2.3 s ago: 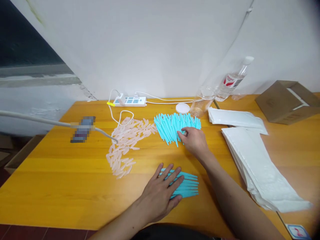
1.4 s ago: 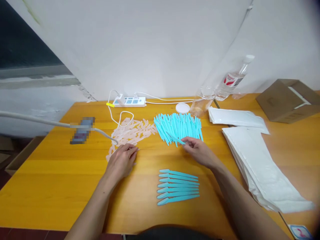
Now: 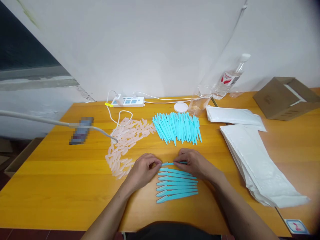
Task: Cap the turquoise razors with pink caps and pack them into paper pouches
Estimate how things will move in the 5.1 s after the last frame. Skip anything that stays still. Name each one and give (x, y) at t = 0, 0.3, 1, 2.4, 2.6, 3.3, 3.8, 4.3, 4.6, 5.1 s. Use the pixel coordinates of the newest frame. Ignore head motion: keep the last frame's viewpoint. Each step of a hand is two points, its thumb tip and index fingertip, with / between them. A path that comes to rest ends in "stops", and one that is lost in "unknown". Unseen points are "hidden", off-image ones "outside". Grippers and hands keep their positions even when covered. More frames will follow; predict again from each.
turquoise razor: hidden hidden hidden hidden (165, 128) (175, 146) (174, 148) (176, 162) stops
translucent pink cap: hidden hidden hidden (134, 156) (142, 160) (154, 147) (155, 148) (164, 162) stops
left hand: (161, 163)/(163, 167) (161, 167)/(165, 165) (140, 163)/(143, 162) (135, 157)/(137, 154) (143, 158)/(144, 158) (152, 148)/(152, 147) (153, 150)/(153, 148) (163, 161)/(165, 162) (165, 171)/(168, 162) (164, 172)/(167, 157)
right hand: (176, 163)/(178, 168) (179, 160)/(184, 166) (173, 134)/(176, 133) (169, 131)/(170, 131) (168, 132)/(169, 133) (179, 146)/(180, 149) (179, 148)/(180, 151) unknown

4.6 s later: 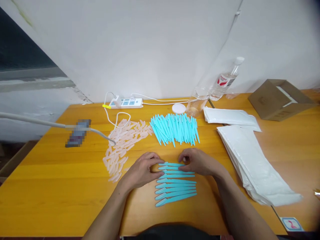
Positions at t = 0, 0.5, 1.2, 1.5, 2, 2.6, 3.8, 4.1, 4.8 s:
white paper pouch: (254, 164) (254, 164) (254, 164) (254, 164) (254, 164) (254, 164) (228, 147) (217, 140) (178, 150)
left hand: (163, 173)/(166, 163) (163, 174)/(165, 158) (162, 172)/(165, 158) (163, 176)/(166, 158) (161, 187)/(167, 158) (161, 175)/(166, 157) (168, 172)/(171, 158) (194, 173)/(197, 153) (170, 143)/(169, 148)
right hand: (182, 168)/(180, 165) (181, 166)/(181, 160) (180, 163)/(183, 160) stops

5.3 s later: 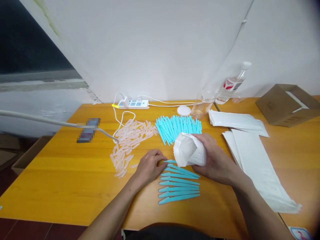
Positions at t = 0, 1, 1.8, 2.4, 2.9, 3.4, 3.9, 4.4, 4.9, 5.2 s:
turquoise razor: (180, 175) (180, 175) (180, 175) (180, 175) (180, 175) (180, 175) (180, 175) (180, 175) (180, 176) (141, 161)
turquoise razor: (180, 172) (180, 172) (180, 172) (176, 171) (171, 177) (168, 154) (141, 154) (176, 152) hidden hidden
turquoise razor: (180, 169) (180, 169) (141, 152) hidden hidden hidden hidden hidden hidden hidden
white paper pouch: (193, 150) (190, 153) (188, 154) (188, 154) (188, 154) (191, 152) (189, 153) (188, 154) stops
translucent pink cap: (167, 164) (167, 164) (119, 156) hidden hidden hidden hidden hidden hidden hidden
left hand: (165, 163)/(166, 162) (164, 156)/(166, 152) (115, 160)/(115, 157) (165, 172)/(166, 173) (156, 170)/(157, 171) (176, 174)/(178, 174) (133, 153)/(125, 141) (162, 158)/(167, 148) (166, 174)/(169, 176) (119, 165)/(119, 161)
right hand: (193, 162)/(188, 138) (189, 165)/(184, 142) (187, 166)/(181, 145) (188, 166)/(182, 145) (188, 165)/(181, 146) (189, 164)/(184, 144) (188, 164)/(183, 144) (186, 166)/(181, 146) stops

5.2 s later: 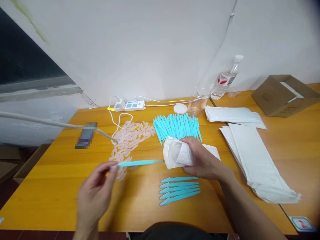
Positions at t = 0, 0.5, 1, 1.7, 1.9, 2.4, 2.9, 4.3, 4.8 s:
turquoise razor: (179, 189) (179, 189) (179, 189) (179, 189) (179, 189) (179, 189) (179, 189) (165, 161) (164, 163)
turquoise razor: (179, 184) (179, 184) (179, 184) (179, 184) (180, 183) (127, 159) (163, 157) hidden hidden
turquoise razor: (180, 179) (180, 179) (174, 173) (169, 156) (169, 156) hidden hidden hidden hidden
white paper pouch: (185, 154) (183, 157) (185, 155) (184, 158) (182, 157) (209, 148) (189, 153) (181, 161) (182, 162)
left hand: (117, 168)/(117, 164) (158, 172)/(162, 161) (158, 177)/(162, 180) (162, 183)/(166, 181) (163, 184)/(167, 185) (94, 171)/(89, 169) (150, 164)/(155, 160) (154, 166)/(159, 163) (165, 201)/(166, 197)
right hand: (187, 165)/(178, 146) (184, 169)/(176, 147) (187, 166)/(178, 146) (185, 169)/(175, 149) (185, 169)/(176, 148) (190, 161)/(199, 133) (189, 166)/(184, 135) (184, 171)/(170, 150) (185, 172)/(170, 155)

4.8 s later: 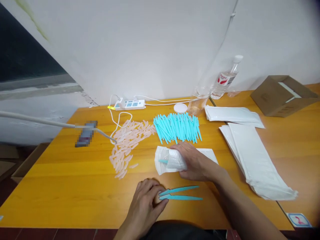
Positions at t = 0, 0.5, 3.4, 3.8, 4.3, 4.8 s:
turquoise razor: (181, 198) (142, 171) hidden hidden hidden hidden
white paper pouch: (182, 160) (183, 159) hidden (231, 114) stops
left hand: (165, 198)/(166, 194) (123, 181)/(124, 180) (208, 186)/(191, 141) (175, 180)/(172, 162) (160, 159)/(161, 161) (138, 170)/(141, 166)

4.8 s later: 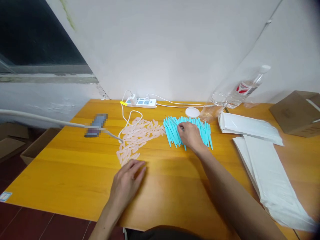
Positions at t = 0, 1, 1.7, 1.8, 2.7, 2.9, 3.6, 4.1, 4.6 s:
turquoise razor: (179, 127) (183, 163) (184, 165) (184, 165) (184, 168) (185, 169) (186, 173) (189, 174) (188, 174)
translucent pink cap: hidden hidden (169, 160) (165, 160) (168, 164) (164, 162) (175, 172) (178, 176) (174, 176)
left hand: (146, 169)/(148, 165) (162, 167)/(164, 167) (165, 159)/(162, 160) (163, 160)/(161, 160) (164, 163)/(163, 164) (162, 163)/(160, 163) (175, 173)/(177, 173) (177, 178)/(183, 172) (130, 174)/(132, 170)
right hand: (180, 128)/(178, 130) (186, 162)/(187, 170) (187, 165)/(188, 172) (187, 165)/(188, 172) (187, 168)/(189, 174) (188, 168)/(190, 175) (185, 170)/(186, 176) (187, 131)/(189, 131) (192, 140)/(192, 142)

